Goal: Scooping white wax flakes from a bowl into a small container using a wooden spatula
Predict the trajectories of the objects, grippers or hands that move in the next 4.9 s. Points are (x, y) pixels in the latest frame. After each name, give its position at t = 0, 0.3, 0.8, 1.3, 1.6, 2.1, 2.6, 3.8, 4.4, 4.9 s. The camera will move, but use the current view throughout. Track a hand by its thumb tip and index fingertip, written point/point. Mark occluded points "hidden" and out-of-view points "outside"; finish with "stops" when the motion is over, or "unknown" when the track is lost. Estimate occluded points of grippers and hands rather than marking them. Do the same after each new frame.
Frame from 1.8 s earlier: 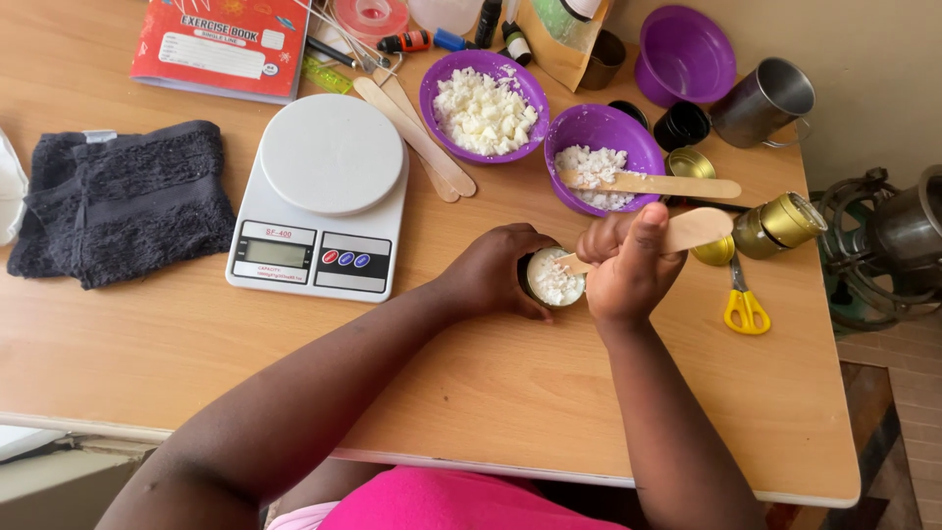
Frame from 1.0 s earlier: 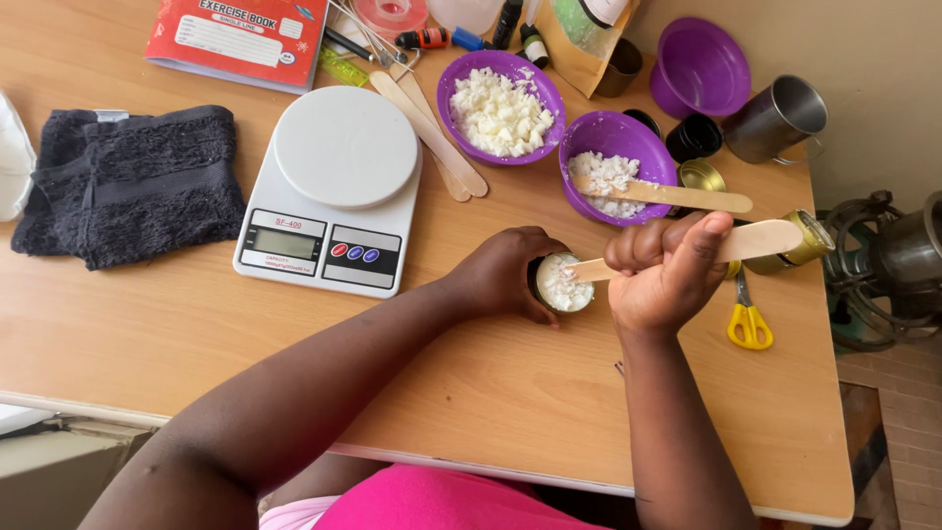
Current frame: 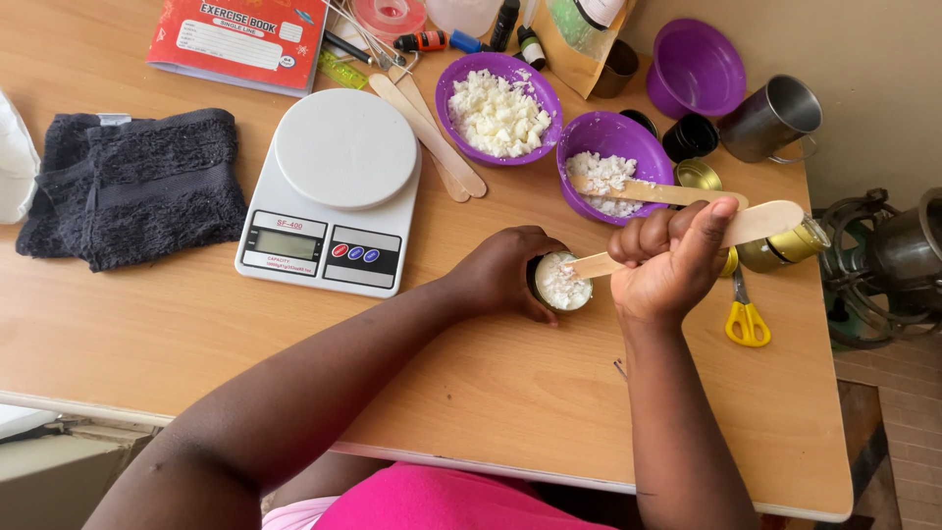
small round metal tin: (559, 281) (561, 280) (564, 284) (565, 286) (574, 253) (629, 136) (637, 152) (637, 158) (637, 148) (641, 148)
flat wooden spatula: (684, 241) (680, 241) (652, 265) (662, 253) (704, 262) (739, 213) (747, 228) (727, 229) (739, 230) (707, 231)
left hand: (556, 332)/(569, 257) (559, 333)/(569, 257) (558, 336)/(570, 260) (557, 333)/(574, 262) (573, 296)/(583, 219) (606, 171)/(648, 103) (605, 161)/(668, 140) (614, 155)/(671, 137) (617, 145)/(669, 122) (613, 151)/(678, 123)
right hand: (732, 207)/(682, 246) (723, 205)/(677, 246) (650, 255)/(612, 283) (697, 221)/(655, 260) (696, 239)/(653, 269) (747, 196)/(730, 186) (769, 195)/(739, 208) (724, 185)/(699, 195) (762, 192)/(716, 204) (704, 189)/(672, 201)

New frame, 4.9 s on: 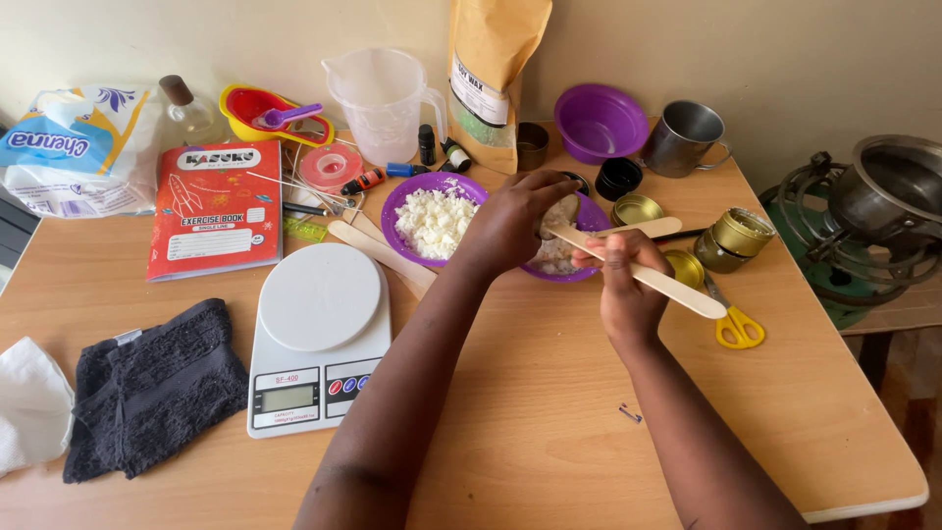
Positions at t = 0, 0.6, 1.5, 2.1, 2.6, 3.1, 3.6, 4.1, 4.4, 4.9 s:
flat wooden spatula: (634, 268) (656, 253) (641, 255) (655, 263) (637, 270) (654, 251) (646, 258) (637, 263) (659, 252) (677, 255)
left hand: (535, 223)/(576, 186) (550, 213)/(584, 189) (536, 209)/(568, 172) (541, 212)/(588, 182) (543, 203)/(586, 184) (549, 207)/(588, 191) (555, 211)/(593, 198) (552, 214)/(588, 200) (552, 215)/(591, 199) (545, 207)/(579, 181)
right hand: (615, 235)/(597, 251) (657, 220)/(625, 229) (655, 218)/(613, 234) (646, 229)/(613, 244) (615, 237)/(601, 253) (648, 218)/(610, 238) (630, 228)/(602, 250) (609, 232)/(603, 251) (656, 223)/(622, 244) (688, 222)/(644, 239)

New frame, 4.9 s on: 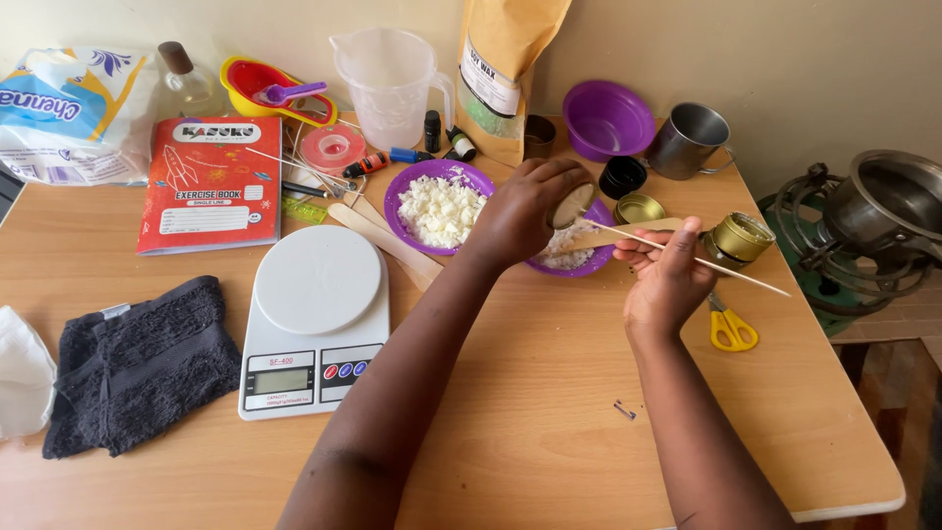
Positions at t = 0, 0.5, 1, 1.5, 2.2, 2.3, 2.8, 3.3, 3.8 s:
small round metal tin: (570, 202) (566, 207) (568, 206) (569, 197) (574, 195) (573, 194) (568, 190) (555, 192) (538, 193)
flat wooden spatula: (683, 256) (666, 258) (686, 257) (665, 254) (654, 262) (662, 254) (672, 249) (665, 272) (649, 264)
left hand: (554, 201)/(590, 177) (551, 217)/(591, 190) (555, 211)/(594, 192) (584, 207)/(590, 176) (566, 205)/(600, 191) (567, 205)/(601, 192) (550, 203)/(594, 176) (543, 205)/(559, 162) (548, 219)/(536, 166)
right hand: (696, 224)/(651, 239) (660, 222)/(635, 233) (685, 220)/(648, 231) (667, 220)/(631, 230) (635, 224)/(609, 241) (651, 221)/(615, 238) (688, 214)/(636, 235) (659, 238)/(631, 251) (622, 240)/(616, 249)

